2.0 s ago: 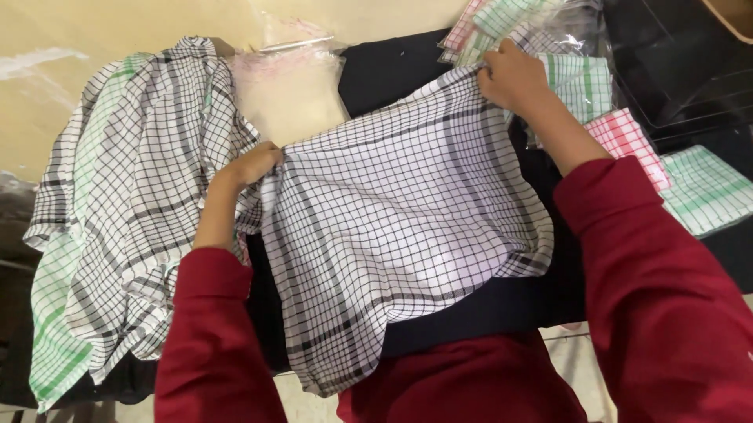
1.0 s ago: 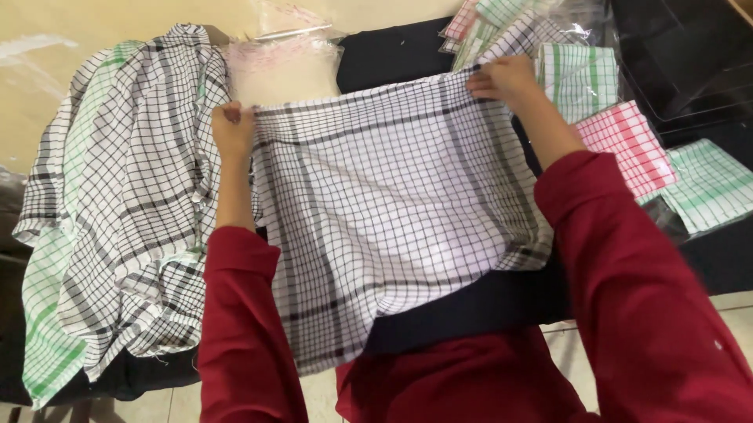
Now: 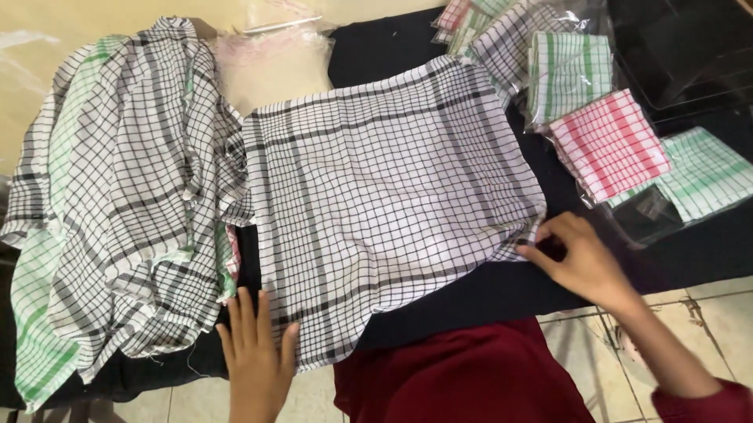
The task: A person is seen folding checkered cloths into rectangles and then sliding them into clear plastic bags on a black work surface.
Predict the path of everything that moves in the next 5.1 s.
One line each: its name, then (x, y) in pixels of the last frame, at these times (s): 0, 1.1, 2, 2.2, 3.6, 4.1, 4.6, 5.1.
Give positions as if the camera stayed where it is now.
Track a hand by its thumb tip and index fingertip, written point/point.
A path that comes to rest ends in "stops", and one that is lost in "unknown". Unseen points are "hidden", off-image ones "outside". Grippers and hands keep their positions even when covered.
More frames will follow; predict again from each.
black and white checkered cloth: (382, 200) (398, 210) (397, 211) (396, 213) (396, 211) (399, 216) (396, 213) (394, 206)
left hand: (296, 329)/(261, 292) (302, 335)/(270, 293) (305, 296)/(272, 264) (338, 275)/(320, 235) (326, 196)/(317, 172) (374, 159)/(367, 136) (285, 138)/(271, 116) (264, 128)/(259, 125)
right hand: (523, 252)/(537, 247) (586, 286)/(586, 241) (527, 246)/(541, 199) (482, 236)/(484, 190) (452, 161)/(455, 133) (379, 162)/(369, 131) (442, 106)/(434, 82) (468, 87)/(463, 65)

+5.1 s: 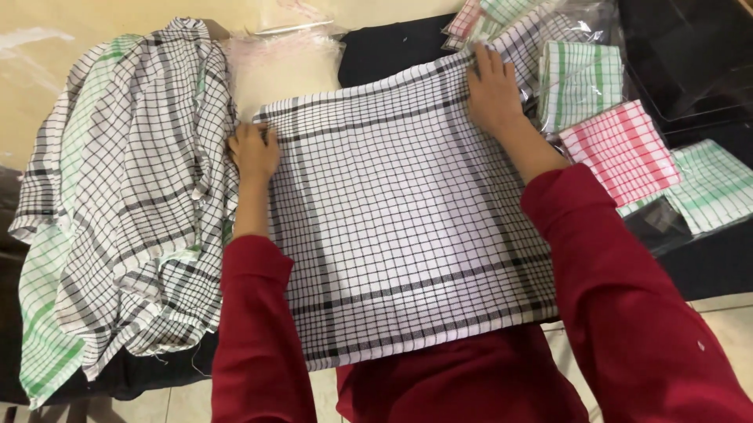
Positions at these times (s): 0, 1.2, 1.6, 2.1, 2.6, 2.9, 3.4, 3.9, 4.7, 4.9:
black and white checkered cloth: (400, 211) (401, 198) (398, 189) (407, 234) (408, 242) stops
left hand: (272, 131)/(268, 128) (252, 104)/(237, 91) (253, 124)/(241, 120) (269, 314)/(268, 309) (256, 336)/(252, 343) (272, 364)/(282, 317) (398, 246)/(388, 204) (313, 228)/(287, 199) (315, 270)/(289, 239) (298, 235)/(289, 223)
right hand: (476, 94)/(472, 73) (488, 23)/(493, 23) (496, 46)/(496, 49) (574, 252)/(558, 240) (591, 295)/(571, 283) (579, 304)/(564, 284) (408, 242)/(402, 197) (501, 186)/(514, 155) (518, 228)/(526, 191) (515, 208)/(516, 178)

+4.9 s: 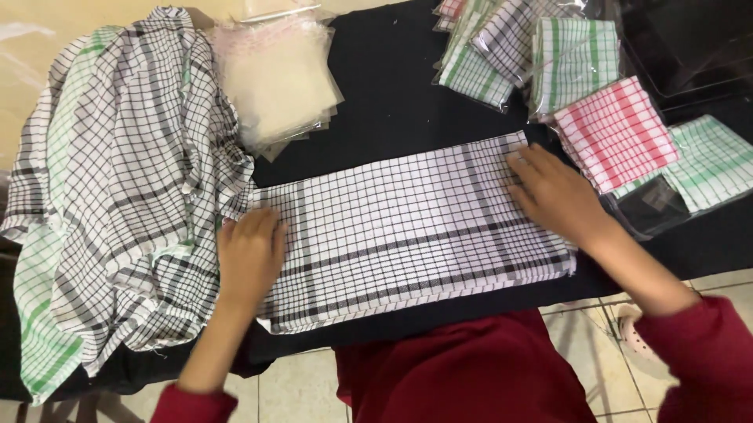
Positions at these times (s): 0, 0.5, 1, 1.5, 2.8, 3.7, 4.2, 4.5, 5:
black and white checkered cloth: (400, 233) (404, 235) (394, 217) (398, 234) (401, 239) (401, 242) (360, 149) (384, 197) (392, 198)
left hand: (289, 226)/(280, 214) (280, 209)/(274, 195) (237, 213)/(234, 209) (251, 292)/(258, 281) (342, 258)/(321, 216) (274, 255)/(264, 242) (226, 255)/(224, 250) (264, 300)/(278, 297) (303, 243)/(296, 221)
right hand: (508, 192)/(508, 161) (491, 145)/(485, 135) (524, 147)/(521, 146) (561, 246)/(547, 235) (458, 232)/(457, 189) (512, 194)/(510, 187) (506, 95)/(502, 98) (518, 134)/(512, 140) (424, 200)/(406, 196)

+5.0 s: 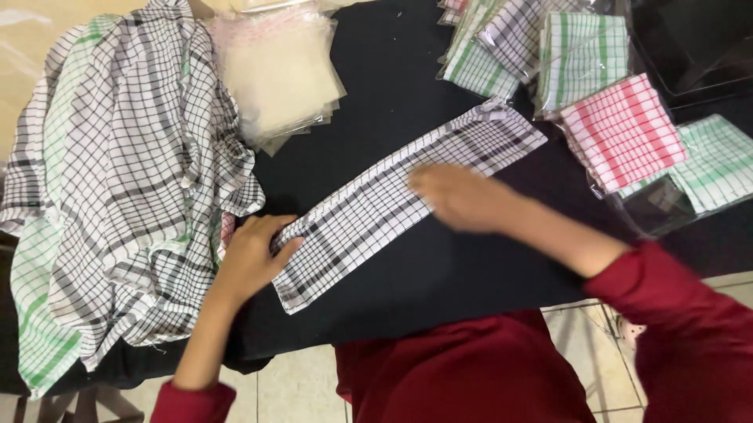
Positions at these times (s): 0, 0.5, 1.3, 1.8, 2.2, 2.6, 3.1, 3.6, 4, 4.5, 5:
black and white checkered cloth: (394, 197) (391, 194) (420, 176) (423, 175) (426, 175) (425, 178) (417, 182) (433, 165) (438, 162) stops
left hand: (303, 242)/(296, 220) (272, 248)/(262, 233) (322, 205)/(313, 191) (369, 251)/(353, 200) (369, 251)/(348, 200) (335, 208)/(322, 182) (321, 207)/(338, 220) (367, 139)/(389, 164) (421, 193)/(419, 161) (428, 205)/(426, 163) (431, 210)/(429, 165)
right hand: (427, 199)/(408, 195) (370, 253)/(343, 244) (349, 221)/(347, 192) (374, 215)/(373, 185) (358, 262)/(343, 215) (361, 271)/(358, 202) (354, 295)/(344, 210) (400, 198)/(397, 190) (414, 194)/(405, 184) (427, 189)/(416, 192) (432, 210)/(430, 205)

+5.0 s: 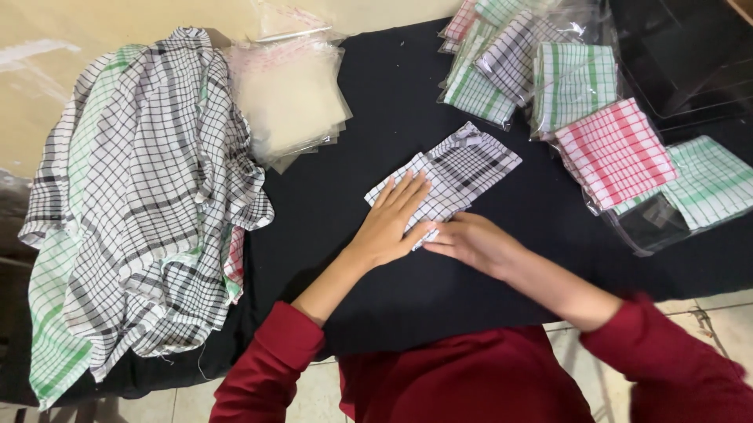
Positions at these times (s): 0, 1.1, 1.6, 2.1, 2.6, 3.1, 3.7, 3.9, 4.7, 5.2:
black and white checkered cloth: (442, 181) (443, 179) (444, 182) (445, 189) (434, 188) (430, 184) (440, 159) (434, 160) (428, 175) (430, 172)
left hand: (435, 226)/(432, 183) (431, 247)/(438, 220) (426, 229)/(409, 189) (393, 200)/(379, 202) (373, 203)/(372, 193) (364, 177)/(371, 172) (431, 199)/(420, 167) (455, 206)/(442, 164) (437, 198)/(411, 161) (345, 156)/(345, 138)
right hand: (436, 226)/(433, 221) (444, 196)/(442, 174) (414, 215)/(403, 175) (418, 210)/(401, 181) (398, 259)/(393, 189) (428, 189)/(411, 172) (447, 155)/(446, 139) (443, 153)/(444, 143) (426, 179)/(415, 142) (428, 171)/(427, 122)

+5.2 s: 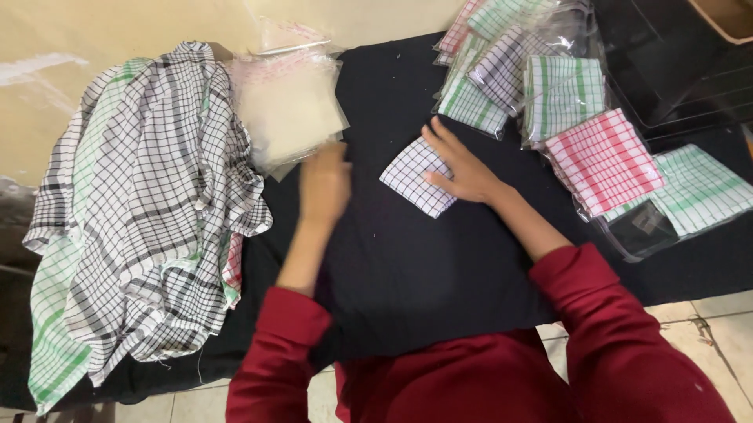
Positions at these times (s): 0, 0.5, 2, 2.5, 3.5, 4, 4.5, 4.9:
black and white checkered cloth: (424, 176) (424, 176) (424, 176) (424, 176) (424, 176) (430, 171) (434, 172) (472, 113)
clear plastic bag: hidden hidden (419, 195) (424, 199) (396, 157) (407, 210) stops
left hand: (345, 163)/(344, 145) (286, 171)/(282, 168) (395, 175)/(412, 173) (403, 183)/(414, 181) (345, 159)/(395, 142) (379, 176)/(396, 176) (389, 181)/(411, 178) (394, 185)/(407, 181)
right hand: (425, 177)/(423, 130) (435, 156)/(435, 121) (460, 117)/(437, 130) (435, 160)/(442, 150) (397, 158)/(389, 164) (438, 147)/(442, 143) (423, 177)/(425, 155) (461, 118)/(480, 81)

